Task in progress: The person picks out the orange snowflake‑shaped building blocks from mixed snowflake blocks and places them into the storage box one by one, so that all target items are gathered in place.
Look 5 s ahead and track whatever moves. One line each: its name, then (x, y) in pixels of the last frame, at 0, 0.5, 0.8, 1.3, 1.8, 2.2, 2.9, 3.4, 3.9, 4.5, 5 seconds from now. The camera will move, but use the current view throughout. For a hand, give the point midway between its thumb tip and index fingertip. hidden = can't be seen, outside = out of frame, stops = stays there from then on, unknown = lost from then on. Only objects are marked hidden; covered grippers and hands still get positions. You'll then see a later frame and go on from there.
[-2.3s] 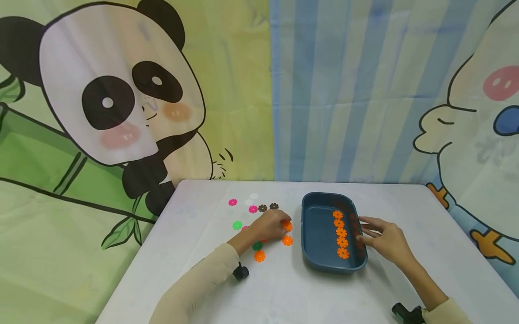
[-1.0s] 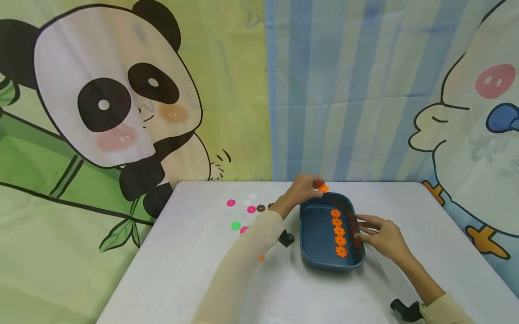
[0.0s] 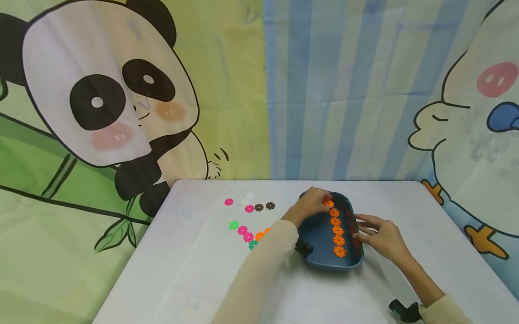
orange snowflake block: (268, 230) (268, 230) (268, 230) (268, 230) (268, 230) (268, 230) (268, 230) (268, 230) (270, 233) (271, 227) (284, 209)
left hand: (330, 204) (328, 208) (325, 212) (323, 214) (324, 197) (290, 194) (273, 212) (272, 229) (272, 235) (273, 230) (285, 211)

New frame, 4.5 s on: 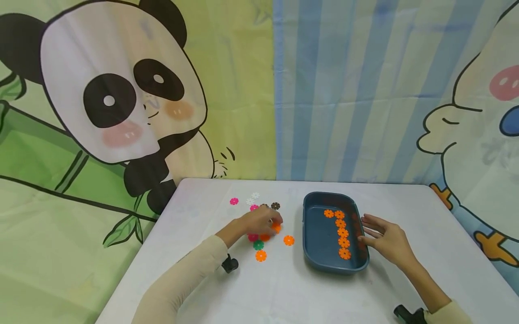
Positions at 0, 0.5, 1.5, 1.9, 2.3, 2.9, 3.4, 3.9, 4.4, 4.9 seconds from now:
orange snowflake block: (277, 228) (290, 210) (325, 209) (331, 218) (330, 222) stops
left hand: (278, 230) (290, 212) (328, 213) (334, 221) (333, 224) (333, 225) (331, 220) (298, 206) (290, 239) (289, 242)

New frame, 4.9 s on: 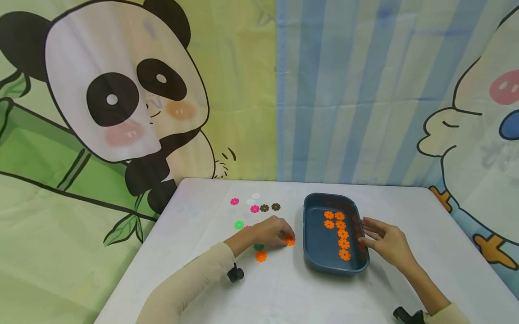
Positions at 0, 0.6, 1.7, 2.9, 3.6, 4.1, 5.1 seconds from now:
orange snowflake block: (289, 241) (290, 231) (322, 219) (331, 233) stops
left hand: (289, 243) (288, 232) (321, 220) (331, 234) (332, 235) (334, 234) (267, 234)

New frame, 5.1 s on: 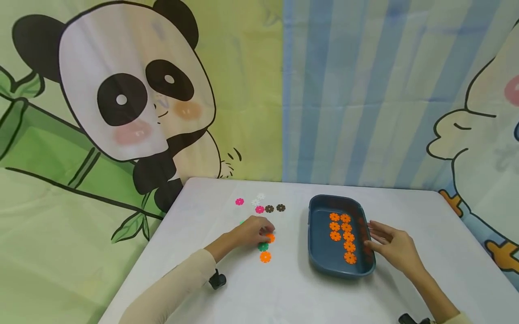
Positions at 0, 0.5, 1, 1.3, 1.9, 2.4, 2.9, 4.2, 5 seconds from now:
orange snowflake block: (271, 238) (271, 237) (269, 235) (268, 235) (276, 228) (298, 223) (325, 229) (337, 247) (337, 247)
left hand: (271, 235) (270, 239) (271, 237) (269, 238) (276, 230) (299, 225) (325, 231) (340, 249) (337, 239)

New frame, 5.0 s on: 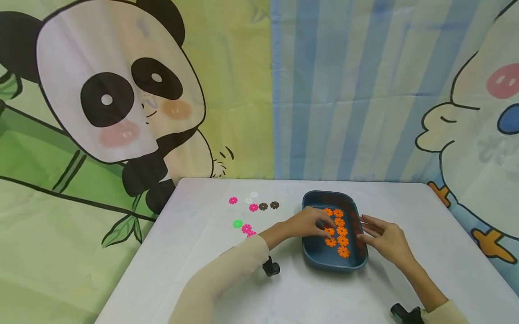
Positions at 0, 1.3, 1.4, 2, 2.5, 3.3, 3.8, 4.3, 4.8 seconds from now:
orange snowflake block: (260, 255) (260, 255) (260, 255) (261, 254) (259, 251) (269, 238) (291, 229) (311, 226) (328, 234)
left hand: (331, 234) (262, 259) (262, 259) (261, 260) (259, 255) (270, 241) (292, 230) (312, 228) (328, 237)

